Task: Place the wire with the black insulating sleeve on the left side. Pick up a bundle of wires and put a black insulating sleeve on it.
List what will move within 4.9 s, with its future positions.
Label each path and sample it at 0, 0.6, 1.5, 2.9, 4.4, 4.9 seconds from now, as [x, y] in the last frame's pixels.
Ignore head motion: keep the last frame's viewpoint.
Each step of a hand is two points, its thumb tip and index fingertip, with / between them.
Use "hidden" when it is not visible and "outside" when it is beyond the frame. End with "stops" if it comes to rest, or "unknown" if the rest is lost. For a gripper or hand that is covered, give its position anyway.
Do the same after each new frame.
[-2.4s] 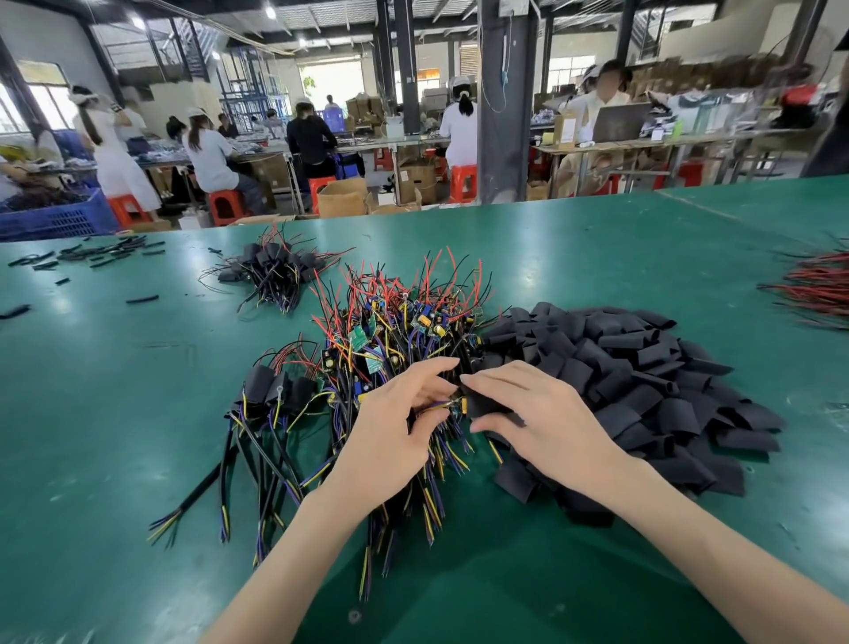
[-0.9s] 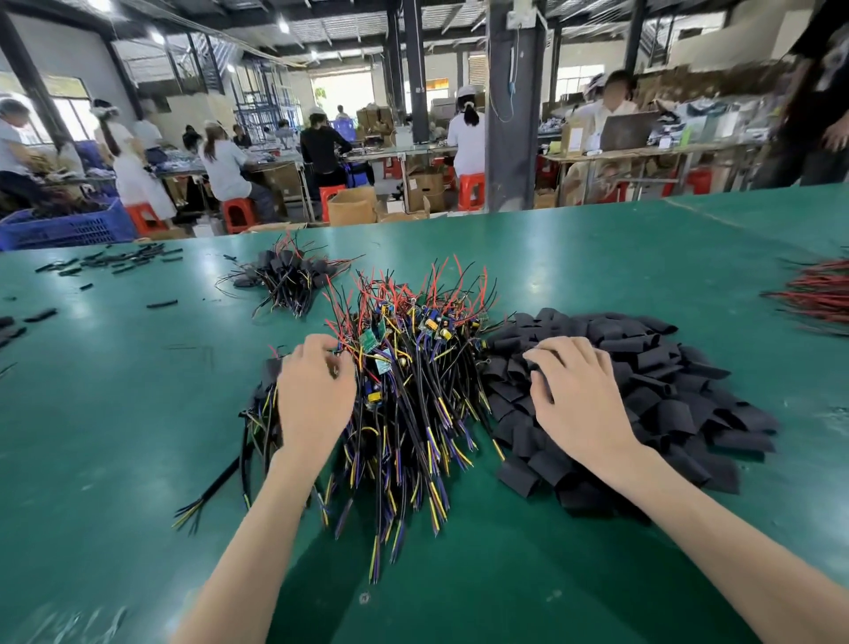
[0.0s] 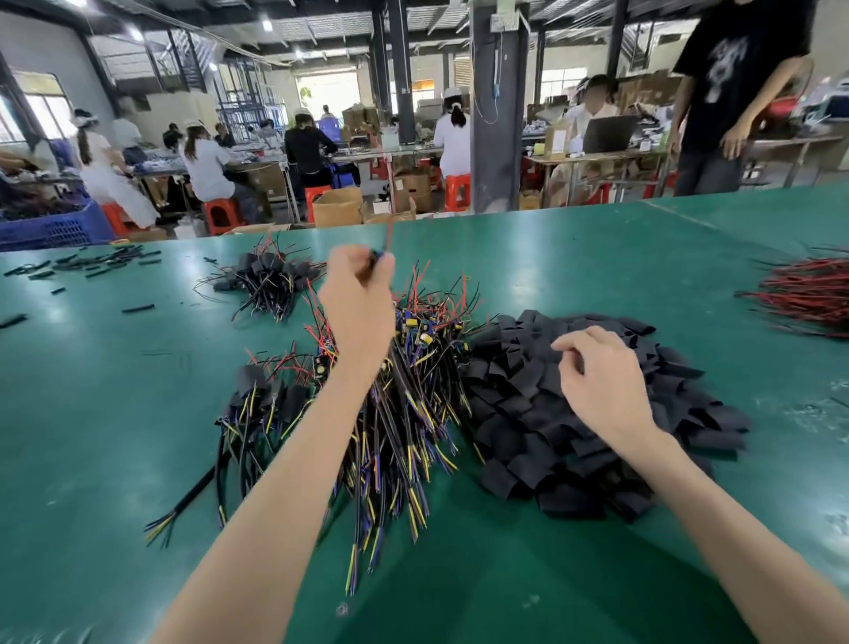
wire bundle with small circuit board: [374, 263] [385, 372] [388, 384] [387, 385] [423, 402] [361, 368]
black insulating sleeve: hidden hidden [500, 366] [473, 381] [445, 409] [393, 366]
left hand: [385, 256]/[370, 252] [381, 368]/[377, 374] [382, 386]/[387, 391] [390, 393]/[392, 359] [427, 414]/[433, 355] [359, 377]/[359, 344]
right hand: [573, 354]/[557, 347] [521, 389]/[511, 363] [494, 374]/[495, 346] [483, 393]/[477, 361] [464, 428]/[447, 391] [470, 397]/[469, 340]

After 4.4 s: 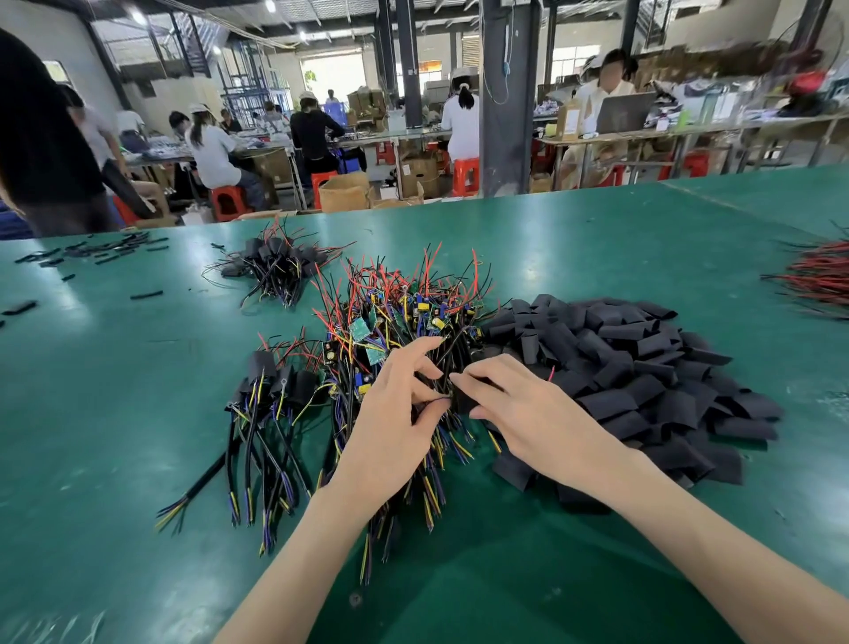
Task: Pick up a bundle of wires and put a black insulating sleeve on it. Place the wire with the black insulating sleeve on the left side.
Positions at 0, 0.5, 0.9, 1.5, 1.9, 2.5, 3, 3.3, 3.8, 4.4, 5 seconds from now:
wire bundle with small circuit board: [438, 388] [374, 353] [260, 381] hidden hidden hidden hidden hidden hidden hidden hidden
black insulating sleeve: [464, 394] [411, 349] [256, 363] [261, 382] stops
wire bundle with small circuit board: hidden hidden hidden [404, 307] [437, 271] [367, 299] [380, 365] [386, 369] [383, 368] [389, 368] [392, 374]
left hand: [441, 400]/[449, 339] [372, 362]/[371, 328] [257, 398]/[264, 370] [444, 308]/[419, 294] [440, 266]/[432, 262] [383, 290]/[382, 294] [371, 363]/[372, 363] [379, 372]/[379, 372] [375, 369]/[376, 368] [380, 374]/[382, 374] [380, 372]/[387, 378]
right hand: [479, 414]/[462, 376] [486, 382]/[485, 324] [547, 367]/[553, 338] [585, 381]/[574, 355] [586, 378]/[578, 343] [583, 393]/[518, 356] [518, 405]/[503, 386] [534, 402]/[511, 352] [593, 398]/[526, 397] [538, 396]/[547, 385] [538, 412]/[544, 396]

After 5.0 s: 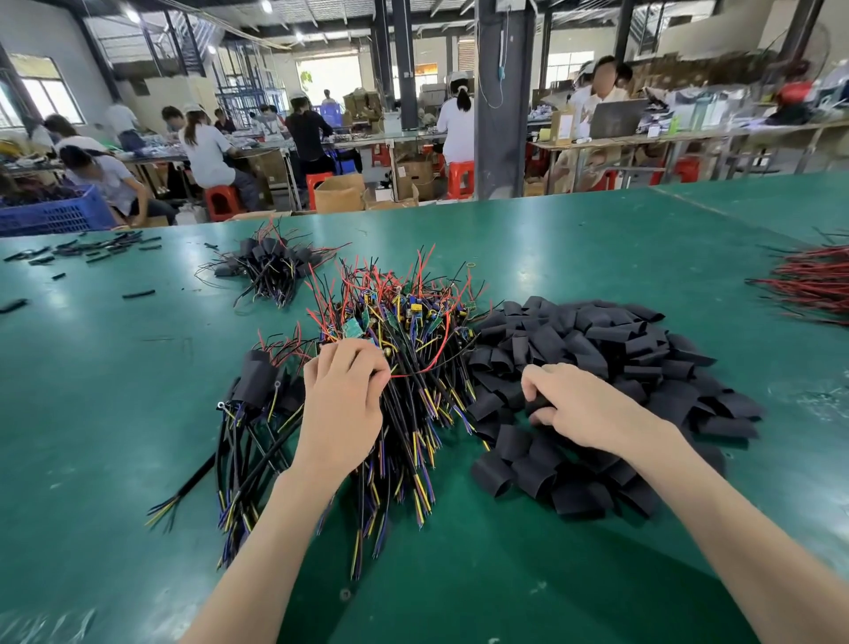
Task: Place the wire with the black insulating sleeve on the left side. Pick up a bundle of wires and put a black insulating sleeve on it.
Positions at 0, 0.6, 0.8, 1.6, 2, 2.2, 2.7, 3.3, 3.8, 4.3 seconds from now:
wire bundle with small circuit board: [385, 373] [393, 360] [402, 369] [405, 383] [421, 407] [426, 405] [440, 408] [419, 363] [417, 362] [442, 379]
black insulating sleeve: [537, 404] [528, 375] [510, 376] [484, 381] [476, 394] [499, 388] [539, 342] [515, 358] [520, 374] [498, 383]
left hand: [372, 371]/[379, 377] [355, 396]/[400, 342] [417, 366]/[429, 346] [441, 374]/[440, 350] [441, 392]/[456, 391] [451, 402]/[442, 372] [442, 419]/[433, 417] [420, 374]/[423, 376] [416, 377]/[417, 359] [446, 393]/[438, 371]
right hand: [528, 411]/[533, 396] [516, 381]/[518, 358] [499, 387]/[499, 360] [480, 398]/[475, 354] [464, 404]/[458, 378] [480, 391]/[478, 379] [522, 345]/[524, 333] [501, 373]/[491, 341] [502, 383]/[488, 331] [502, 387]/[475, 348]

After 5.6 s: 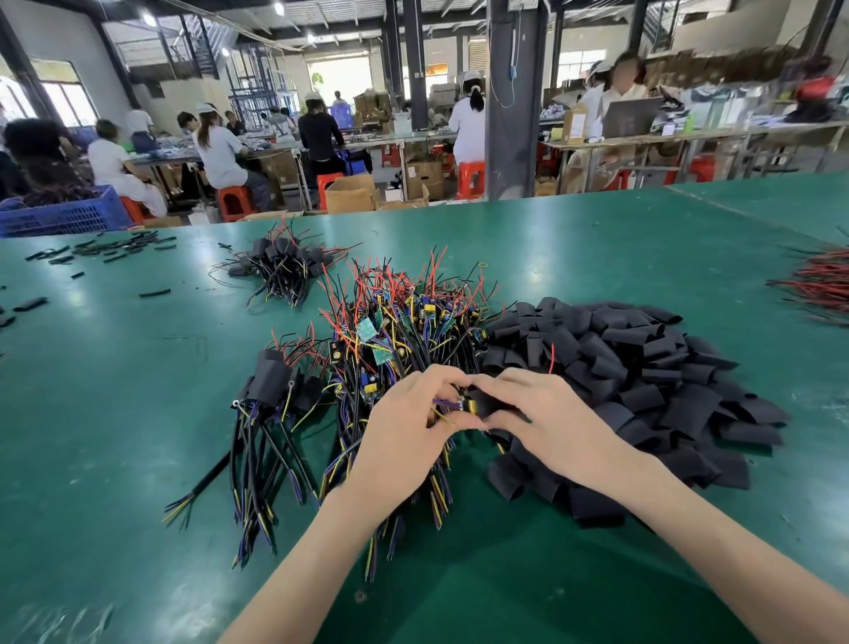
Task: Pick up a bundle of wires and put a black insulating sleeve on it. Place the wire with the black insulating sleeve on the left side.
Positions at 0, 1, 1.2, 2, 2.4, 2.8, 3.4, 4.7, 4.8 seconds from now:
wire bundle with small circuit board: [458, 405] [426, 380] [312, 352] hidden hidden hidden hidden hidden hidden
black insulating sleeve: [488, 401] [454, 358] [324, 313] [255, 361] [230, 352] hidden hidden hidden hidden
wire bundle with small circuit board: hidden hidden hidden hidden hidden hidden [384, 292] [389, 354] [393, 355]
bunch of sleeved wires: [267, 429] [267, 429] [267, 429] [250, 420] [229, 403] stops
left hand: [478, 419]/[471, 385] [430, 368]/[423, 373] [313, 338]/[305, 344] [292, 394]/[264, 354] [271, 380]/[237, 348] [270, 380]/[219, 329] [393, 288]/[382, 284] [388, 365]/[402, 343] [394, 364]/[407, 345]
right hand: [481, 413]/[463, 375] [483, 399]/[482, 329] [513, 378]/[522, 313] [528, 387]/[529, 351] [531, 388]/[533, 357] [532, 384]/[534, 350] [577, 371]/[584, 332] [524, 399]/[519, 374] [520, 389]/[514, 364]

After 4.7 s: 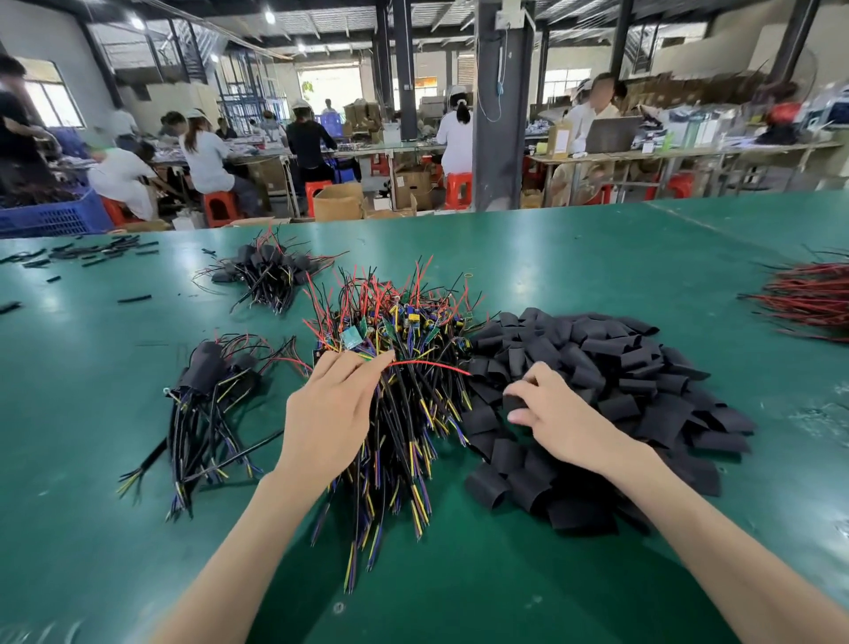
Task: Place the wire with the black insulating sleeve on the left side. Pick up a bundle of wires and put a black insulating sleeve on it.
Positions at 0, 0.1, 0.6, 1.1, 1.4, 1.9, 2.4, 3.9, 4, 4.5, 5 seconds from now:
wire bundle with small circuit board: [371, 364] [375, 365] [384, 369] [383, 371] [385, 373] [422, 397] [432, 403] [442, 419] [442, 419] [440, 417] [428, 412]
black insulating sleeve: [515, 402] [512, 386] [502, 381] [502, 382] [500, 385] [478, 398] [521, 377] [474, 415] [473, 415] [463, 414] [460, 416]
left hand: [370, 375]/[385, 353] [376, 374]/[390, 355] [381, 373]/[397, 355] [382, 375]/[396, 357] [378, 377]/[392, 356] [421, 397]/[438, 376] [433, 412]/[425, 419] [429, 414]/[433, 413] [430, 414]/[433, 413] [433, 411]/[437, 413] [441, 413]/[433, 417]
right hand: [506, 409]/[501, 384] [501, 399]/[496, 374] [487, 394]/[477, 365] [483, 397]/[467, 364] [481, 398]/[465, 365] [465, 413]/[462, 381] [500, 373]/[495, 370] [463, 433]/[455, 392] [463, 433]/[455, 393] [450, 433]/[448, 396] [448, 432]/[444, 398]

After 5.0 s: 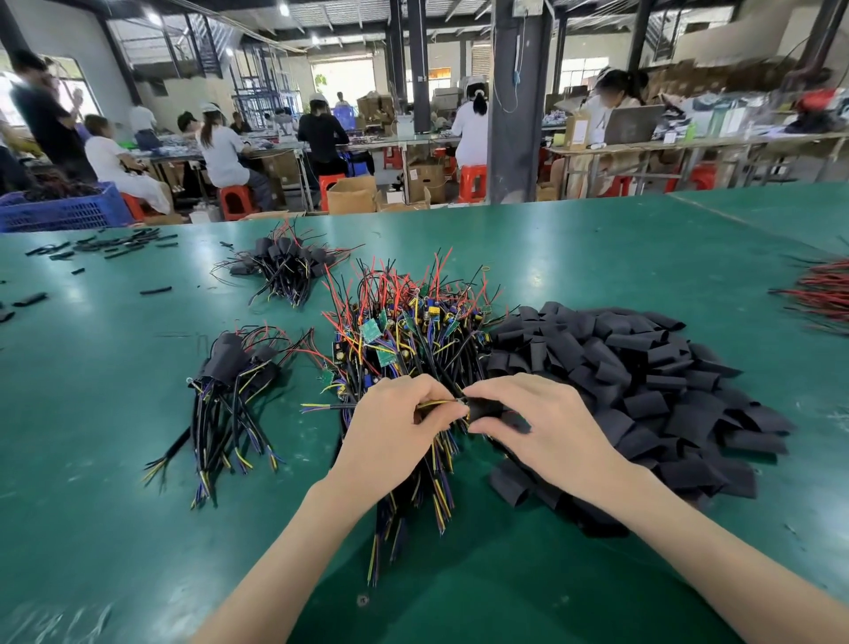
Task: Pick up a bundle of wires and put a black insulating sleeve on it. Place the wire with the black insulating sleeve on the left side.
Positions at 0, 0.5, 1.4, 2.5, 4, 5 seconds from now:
wire bundle with small circuit board: [451, 405] [449, 399] [257, 329] hidden hidden hidden
black insulating sleeve: [484, 409] [483, 406] [272, 293] [224, 359] stops
wire bundle with small circuit board: hidden hidden hidden [379, 278] [403, 379] [413, 377]
left hand: [464, 406]/[456, 410] [460, 399]/[462, 404] [254, 335]/[246, 303] [396, 277]/[385, 291] [390, 387]/[420, 375] [417, 379]/[428, 374]
right hand: [471, 425]/[467, 390] [471, 423]/[466, 386] [490, 414]/[488, 347] [594, 373]/[572, 345] [502, 397]/[503, 394] [501, 399]/[489, 368]

